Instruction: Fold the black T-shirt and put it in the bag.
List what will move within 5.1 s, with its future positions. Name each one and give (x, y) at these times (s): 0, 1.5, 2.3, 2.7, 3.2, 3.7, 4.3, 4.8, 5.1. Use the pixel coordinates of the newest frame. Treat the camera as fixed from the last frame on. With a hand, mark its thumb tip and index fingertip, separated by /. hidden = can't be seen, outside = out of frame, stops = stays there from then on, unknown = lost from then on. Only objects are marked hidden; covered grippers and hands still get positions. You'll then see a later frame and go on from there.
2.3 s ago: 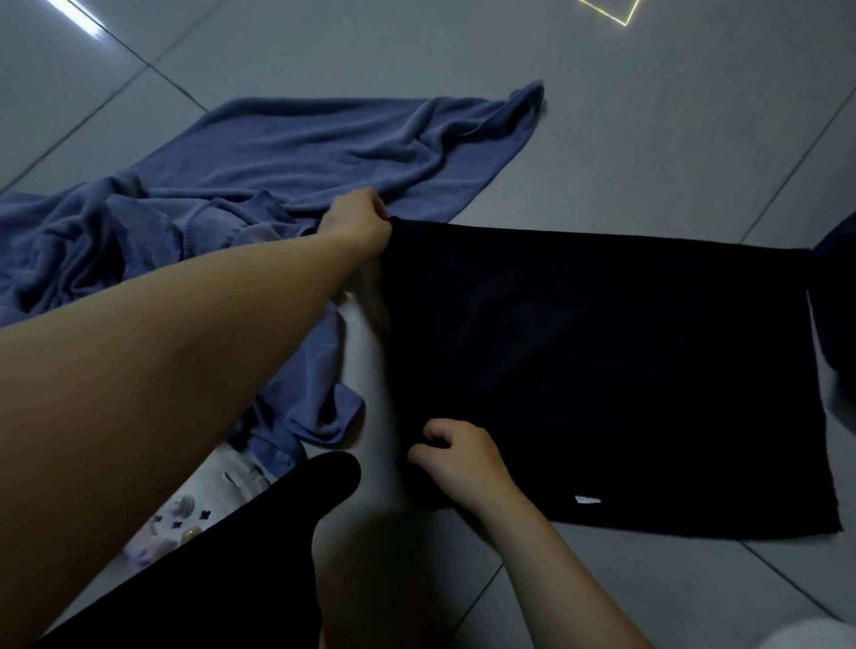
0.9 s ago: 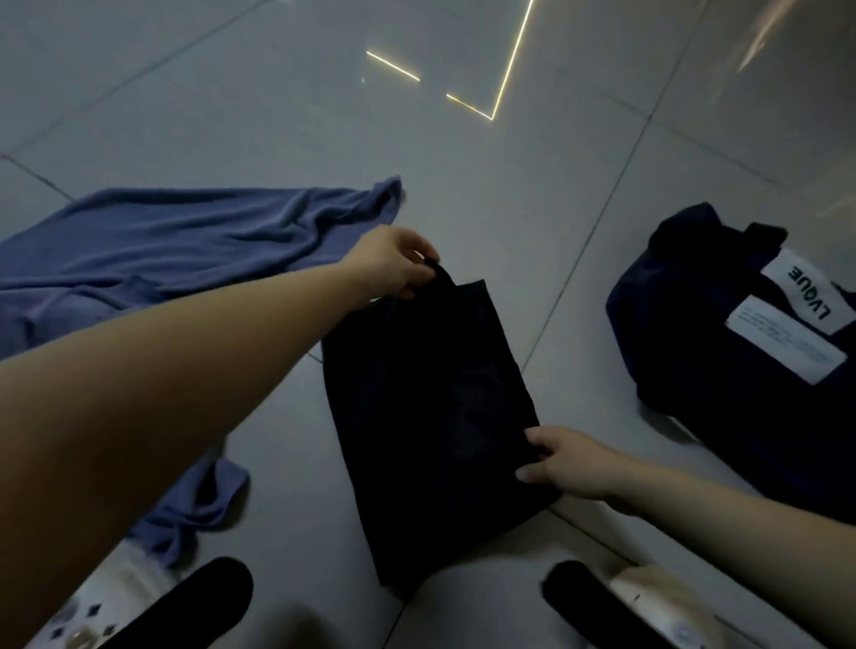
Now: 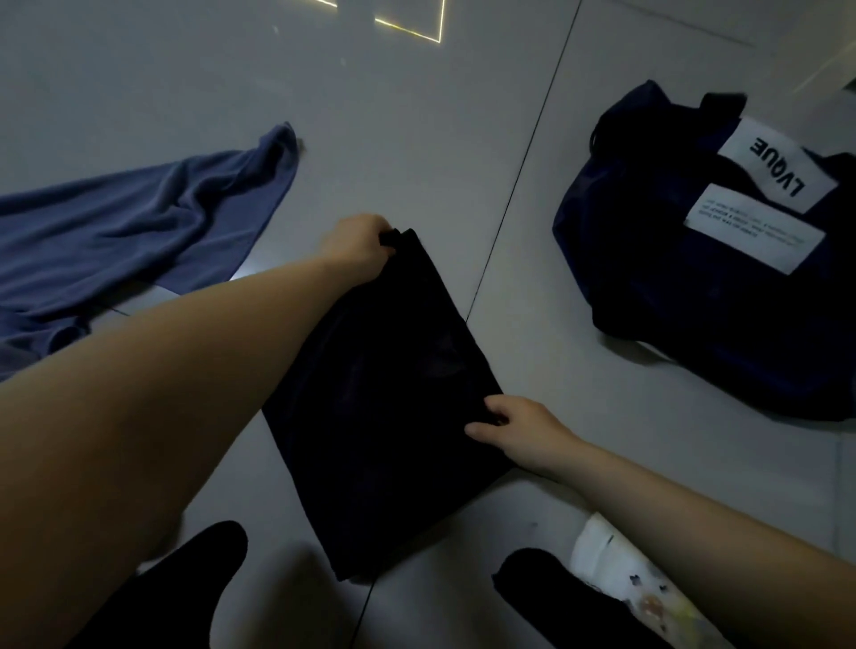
black T-shirt: (388, 408) (420, 389) (411, 388) (398, 384) (390, 430) (393, 434) (395, 402) (392, 389) (389, 383)
left hand: (388, 245)/(387, 229) (295, 288)/(286, 285) (283, 284)/(274, 288) (352, 323)/(356, 291) (339, 511)/(381, 464) (324, 435)/(363, 359) (322, 376)/(345, 302) (296, 558)/(359, 481) (309, 507)/(357, 477)
right hand: (463, 426)/(468, 427) (440, 247)/(466, 232) (434, 265)/(435, 264) (429, 299)/(462, 269) (455, 401)/(467, 327) (458, 415)/(426, 308) (444, 361)/(425, 267) (510, 512)/(462, 458) (480, 461)/(449, 443)

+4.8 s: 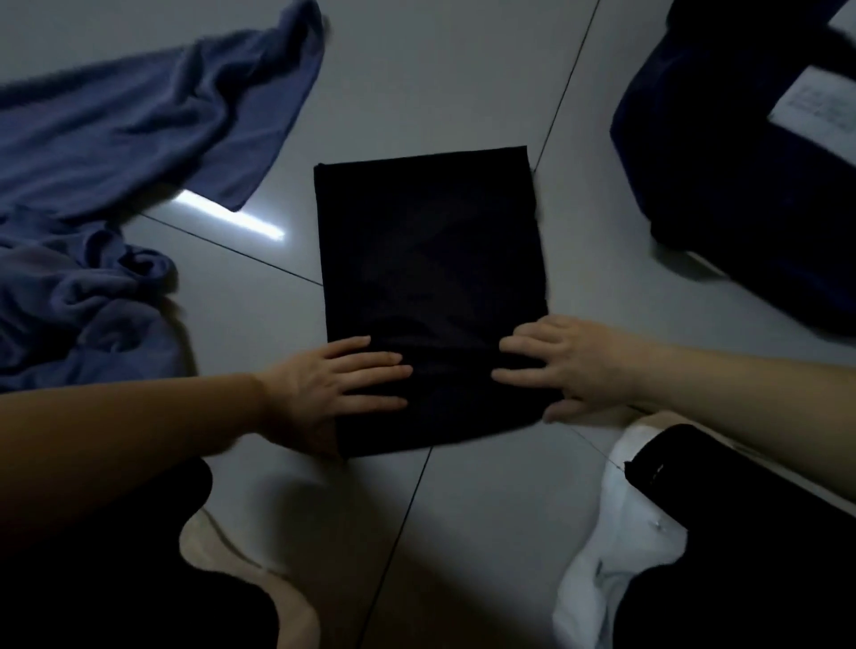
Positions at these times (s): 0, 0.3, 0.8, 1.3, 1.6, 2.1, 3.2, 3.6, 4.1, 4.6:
black T-shirt: (435, 301) (433, 294) (442, 300) (450, 293) (449, 292) (446, 286) (505, 288) (513, 283) (557, 308) (610, 275)
left hand: (348, 455)/(403, 389) (356, 411)/(403, 385) (361, 262)/(369, 268) (360, 221)/(360, 246) (366, 215)/(337, 228) (402, 319)/(380, 210) (523, 355)/(531, 292) (546, 356)/(535, 250) (596, 240)/(572, 232) (620, 248)/(630, 239)
right hand: (551, 420)/(504, 370) (524, 372)/(493, 354) (507, 241)/(496, 263) (543, 246)/(550, 294) (504, 240)/(533, 237) (458, 328)/(442, 271) (537, 271)/(540, 275) (554, 267)/(550, 279) (679, 329)/(681, 328) (744, 312)/(791, 266)

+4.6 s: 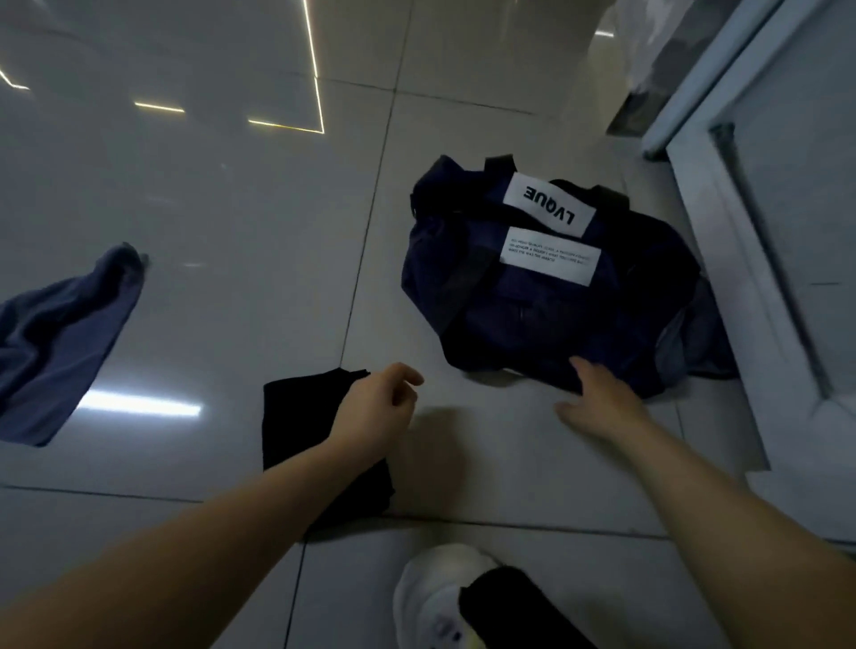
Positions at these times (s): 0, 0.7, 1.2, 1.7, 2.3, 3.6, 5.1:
black T-shirt: (318, 435) (318, 435) (318, 435) (318, 435) (318, 435) (258, 480) (364, 429)
navy duffel bag with white labels: (559, 278) (547, 279) (533, 390) (522, 389) (526, 394) (538, 377) (538, 377)
left hand: (409, 386)/(419, 376) (470, 412)/(467, 401) (446, 370)/(410, 330) (562, 395)/(549, 373) (445, 426)/(448, 414) (299, 515)/(244, 434) (399, 469)/(377, 343)
right hand: (549, 402)/(570, 355) (592, 384)/(586, 377) (474, 517)/(482, 512) (592, 334)/(607, 322) (662, 338)/(684, 317) (283, 495)/(327, 399) (354, 491)/(332, 392)

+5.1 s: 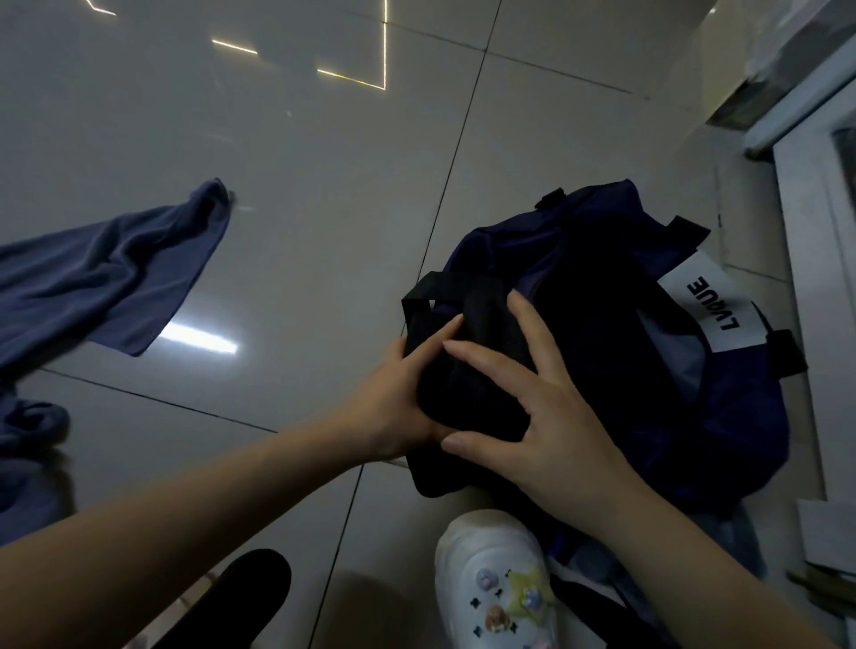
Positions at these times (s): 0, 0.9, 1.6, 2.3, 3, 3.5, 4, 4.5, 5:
black T-shirt: (475, 388) (491, 354) (613, 324) (518, 295) (482, 328) (524, 308) (526, 301) (521, 305) (487, 303)
navy duffel bag with white labels: (615, 368) (615, 368) (597, 381) (544, 350) (506, 362) (511, 352) (517, 352) (518, 366) (495, 352)
left hand: (468, 432)/(465, 309) (480, 404)/(496, 275) (516, 348)/(571, 345) (406, 343)/(421, 349) (346, 360)/(363, 367) (382, 327)/(401, 336) (371, 359)/(391, 355) (410, 350)/(406, 289) (393, 349)/(384, 241)
right hand: (439, 445)/(437, 349) (510, 401)/(501, 323) (649, 336)/(610, 284) (486, 318)/(461, 267) (467, 369)/(462, 273) (578, 262)/(580, 246) (526, 312)/(517, 300) (477, 343)/(466, 317) (473, 308)/(463, 281)

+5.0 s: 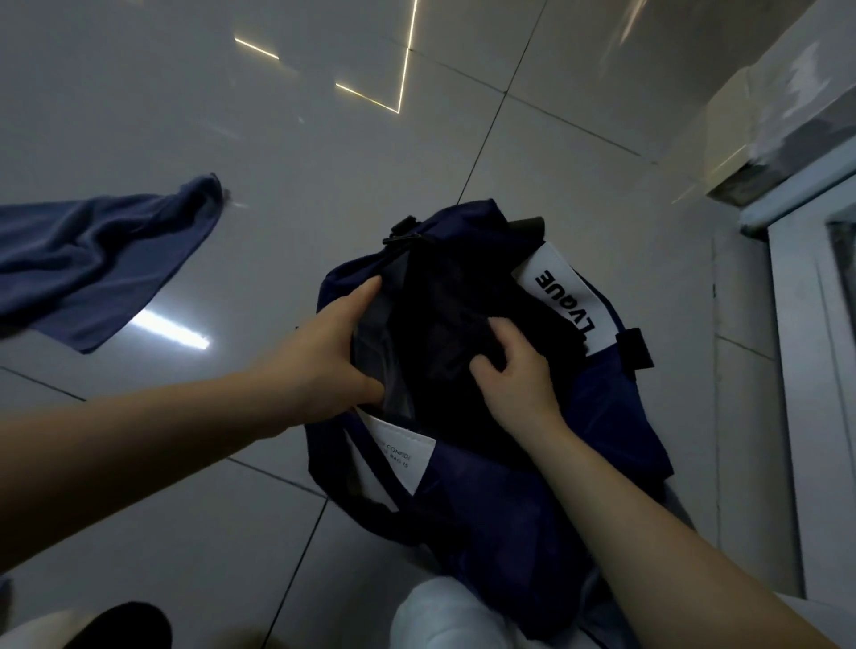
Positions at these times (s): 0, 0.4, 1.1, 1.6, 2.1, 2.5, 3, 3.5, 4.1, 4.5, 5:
black T-shirt: (481, 348) (481, 344) (473, 349) (482, 347) (485, 339) (486, 355) (483, 332) (484, 336) (520, 369) (589, 362) (589, 362)
navy duffel bag with white labels: (488, 408) (487, 415) (472, 414) (477, 408) (495, 403) (494, 398) (490, 390) (487, 389) (502, 404) (510, 407) (512, 334)
left hand: (377, 388)/(383, 269) (363, 392)/(368, 271) (413, 373)/(405, 272) (445, 358)/(465, 282) (430, 298)/(451, 262) (489, 360)/(509, 303) (500, 368)/(507, 304) (508, 374)/(519, 320) (508, 420)/(543, 383) (587, 372)/(623, 347) (301, 451)/(313, 450)
right hand: (468, 352)/(461, 321) (450, 381)/(414, 355) (499, 346)/(494, 299) (577, 272)/(592, 277) (604, 244)/(617, 251) (620, 228)/(624, 233) (577, 197)/(573, 191) (549, 226)/(563, 210) (688, 374)/(696, 365) (709, 400)/(749, 349) (354, 420)/(357, 399)

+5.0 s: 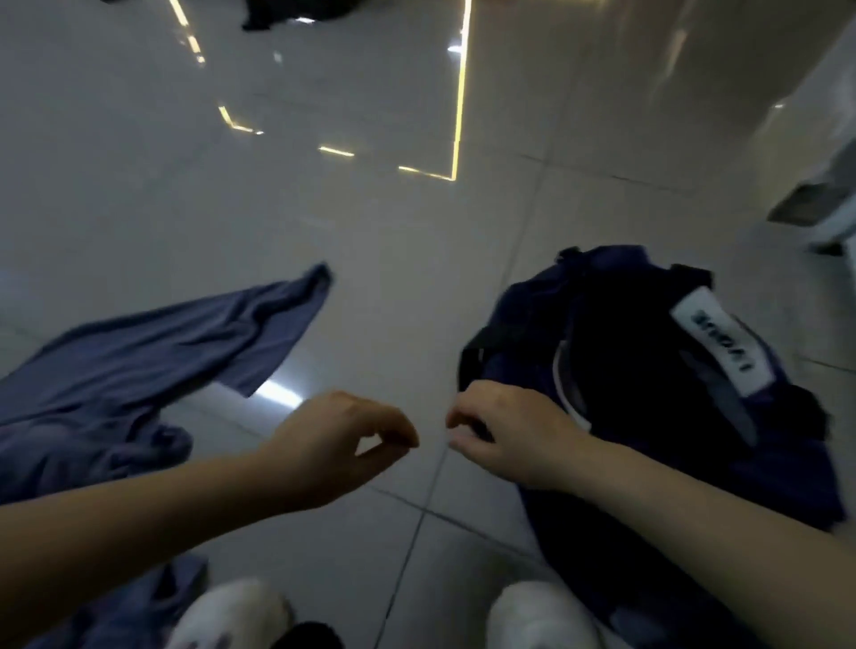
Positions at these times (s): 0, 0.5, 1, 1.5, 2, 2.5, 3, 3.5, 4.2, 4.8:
navy duffel bag with white labels: (649, 428) (649, 428) (649, 428) (649, 428) (649, 428) (649, 428) (649, 428) (649, 428) (649, 428) (639, 446)
crumpled black garment: hidden outside outside outside outside outside (337, 353) (443, 414) (369, 486) (369, 486)
left hand: (409, 445)/(414, 450) (97, 547)/(105, 544) outside outside outside unknown
right hand: (441, 430)/(441, 417) (207, 550)/(216, 531) outside outside outside unknown

